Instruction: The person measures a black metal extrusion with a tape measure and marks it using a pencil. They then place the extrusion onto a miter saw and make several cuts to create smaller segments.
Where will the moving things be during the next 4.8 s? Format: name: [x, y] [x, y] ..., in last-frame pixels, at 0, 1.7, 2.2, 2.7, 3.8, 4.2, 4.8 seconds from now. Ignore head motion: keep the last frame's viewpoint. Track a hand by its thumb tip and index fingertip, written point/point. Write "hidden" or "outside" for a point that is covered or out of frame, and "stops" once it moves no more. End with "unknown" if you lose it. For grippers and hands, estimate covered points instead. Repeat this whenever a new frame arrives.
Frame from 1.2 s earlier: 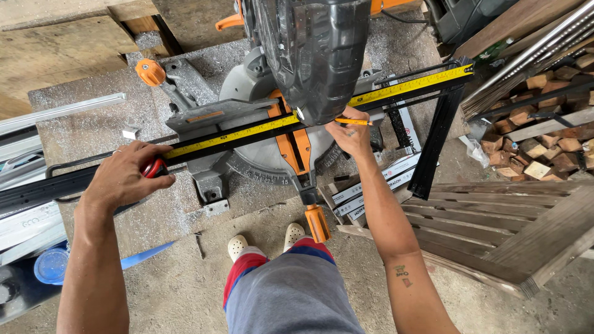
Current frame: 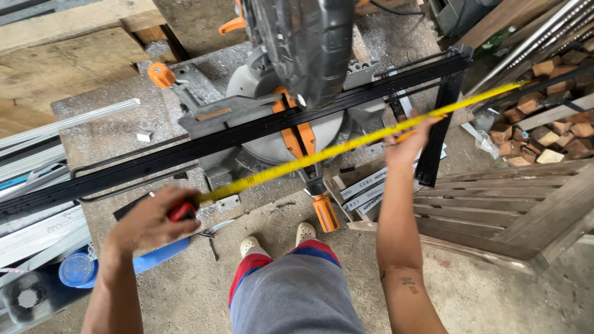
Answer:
red tape measure: [183, 212] [164, 220] stops
orange pencil: [418, 129] [184, 203] stops
long black metal extrusion: [190, 151] [184, 142] [177, 146] [203, 134] [199, 140] [199, 139] [206, 137]
orange and gray miter saw: [311, 46] hidden hidden [342, 51] [395, 73] [393, 72] [390, 75]
left hand: [195, 228]/[198, 197] [204, 153]/[170, 133] [207, 150]/[175, 134] [210, 146]/[178, 140] [210, 153]/[180, 138] [210, 150]/[180, 138] [214, 149]/[182, 138]

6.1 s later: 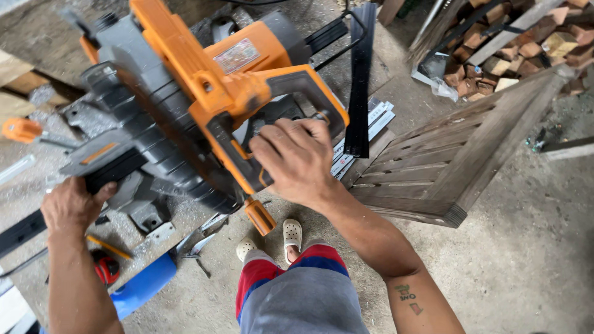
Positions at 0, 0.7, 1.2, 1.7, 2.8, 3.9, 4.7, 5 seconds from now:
red tape measure: [105, 268] [105, 268] [105, 268] [105, 268] [105, 268] [117, 272] [174, 267] [111, 262]
orange pencil: [110, 248] [110, 248] [110, 248] [110, 248] [110, 248] [110, 248] [202, 230] [392, 113]
long black metal extrusion: [100, 178] [100, 183] [94, 182] [88, 185] [2, 255] [124, 200] stops
short black extrusion segment: hidden hidden [262, 76] [353, 75] hidden [359, 95] stops
orange and gray miter saw: [181, 121] [139, 120] [91, 79] stops
left hand: [116, 187]/[82, 185] [118, 188]/[79, 184] [114, 185]/[78, 181] [114, 184]/[78, 180] [91, 217]/[64, 216] [138, 281]/[89, 266] [182, 290]/[163, 238] [129, 275]/[123, 238]
right hand: [249, 156]/[259, 142] [223, 62]/[207, 31] [239, 83]/[244, 70] [327, 97]/[350, 75] [314, 124]/[320, 109] [168, 240]/[155, 235] [195, 258]/[198, 241] [371, 111]/[370, 117]

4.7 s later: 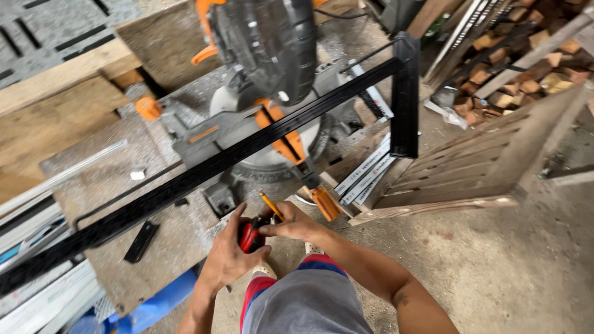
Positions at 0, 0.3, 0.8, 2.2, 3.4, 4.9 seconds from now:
red tape measure: [249, 237] [196, 227] [145, 222] [128, 218] [143, 238] [170, 252]
orange pencil: [272, 206] [433, 116] [373, 74] [298, 137] [349, 130] [186, 234]
long black metal extrusion: [190, 181] [190, 181] [190, 181] [190, 181] [190, 181] [159, 180]
left hand: [263, 252]/[243, 207] [214, 237]/[206, 206] [163, 224]/[150, 202] [148, 225]/[139, 200] [160, 248]/[154, 224] [196, 176]/[166, 170]
right hand: [263, 232]/[262, 219] [413, 115]/[412, 120] [357, 80]/[364, 89] [278, 139]/[280, 136] [343, 119]/[333, 124] unknown

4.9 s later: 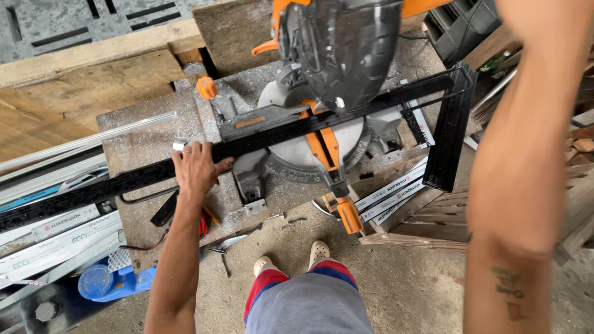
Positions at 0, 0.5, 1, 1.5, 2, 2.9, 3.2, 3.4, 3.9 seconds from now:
long black metal extrusion: [200, 156] [222, 151] [225, 147] [227, 147] [224, 140] [178, 166] [179, 164] [181, 165] [186, 158]
orange and gray miter saw: hidden hidden [351, 73] [343, 86] [348, 96] [356, 93] [357, 97] [356, 99] [354, 101]
left hand: [233, 159]/[207, 147] [234, 160]/[209, 147] [238, 157]/[212, 147] [237, 156]/[217, 139] [234, 150]/[210, 139] [240, 151]/[214, 140] stops

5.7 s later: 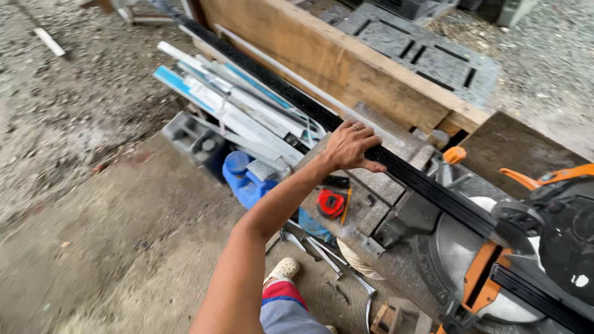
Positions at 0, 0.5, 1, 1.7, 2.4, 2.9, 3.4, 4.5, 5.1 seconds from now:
long black metal extrusion: [320, 113] [306, 67] [290, 82] [290, 47] [409, 110] stops
short black extrusion segment with white label: [546, 302] [546, 302] [546, 302] [546, 302] [546, 302] outside outside [376, 268] [368, 278]
left hand: [380, 173]/[374, 143] [310, 96]/[324, 85] [270, 66]/[263, 65] [306, 72]/[289, 63] [307, 168]/[307, 162] [350, 283]/[354, 276] outside [380, 280]/[395, 258] [381, 285]/[378, 285]

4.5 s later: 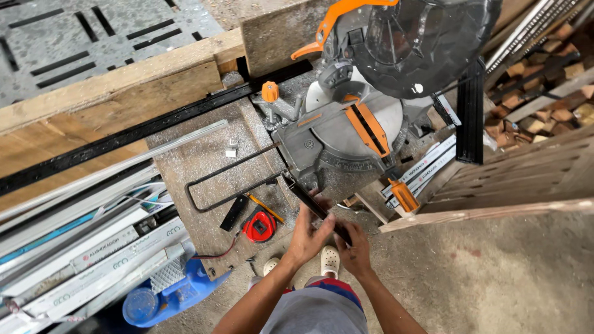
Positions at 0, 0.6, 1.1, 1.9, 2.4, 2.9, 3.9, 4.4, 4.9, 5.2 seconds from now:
short black extrusion segment with white label: [317, 210] [321, 220] [297, 234] [269, 181] [264, 195] [275, 197] [217, 146] [239, 198] [273, 157] [275, 157]
left hand: [331, 217]/[317, 193] [335, 218]/[332, 217] [330, 233]/[328, 208] [289, 184]/[283, 171] [315, 215]/[310, 187] [287, 201]/[298, 189] [258, 172]/[242, 160] [282, 209]/[268, 182] [315, 156]/[279, 133] [316, 154]/[282, 126]
right hand: [336, 237]/[341, 221] [312, 251]/[316, 233] [350, 231]/[356, 208] [329, 242]/[336, 210] [342, 209]/[342, 195] [367, 186]/[377, 166] [306, 217]/[304, 183] [321, 206]/[311, 184] [401, 199]/[397, 191] [397, 196]/[391, 189]

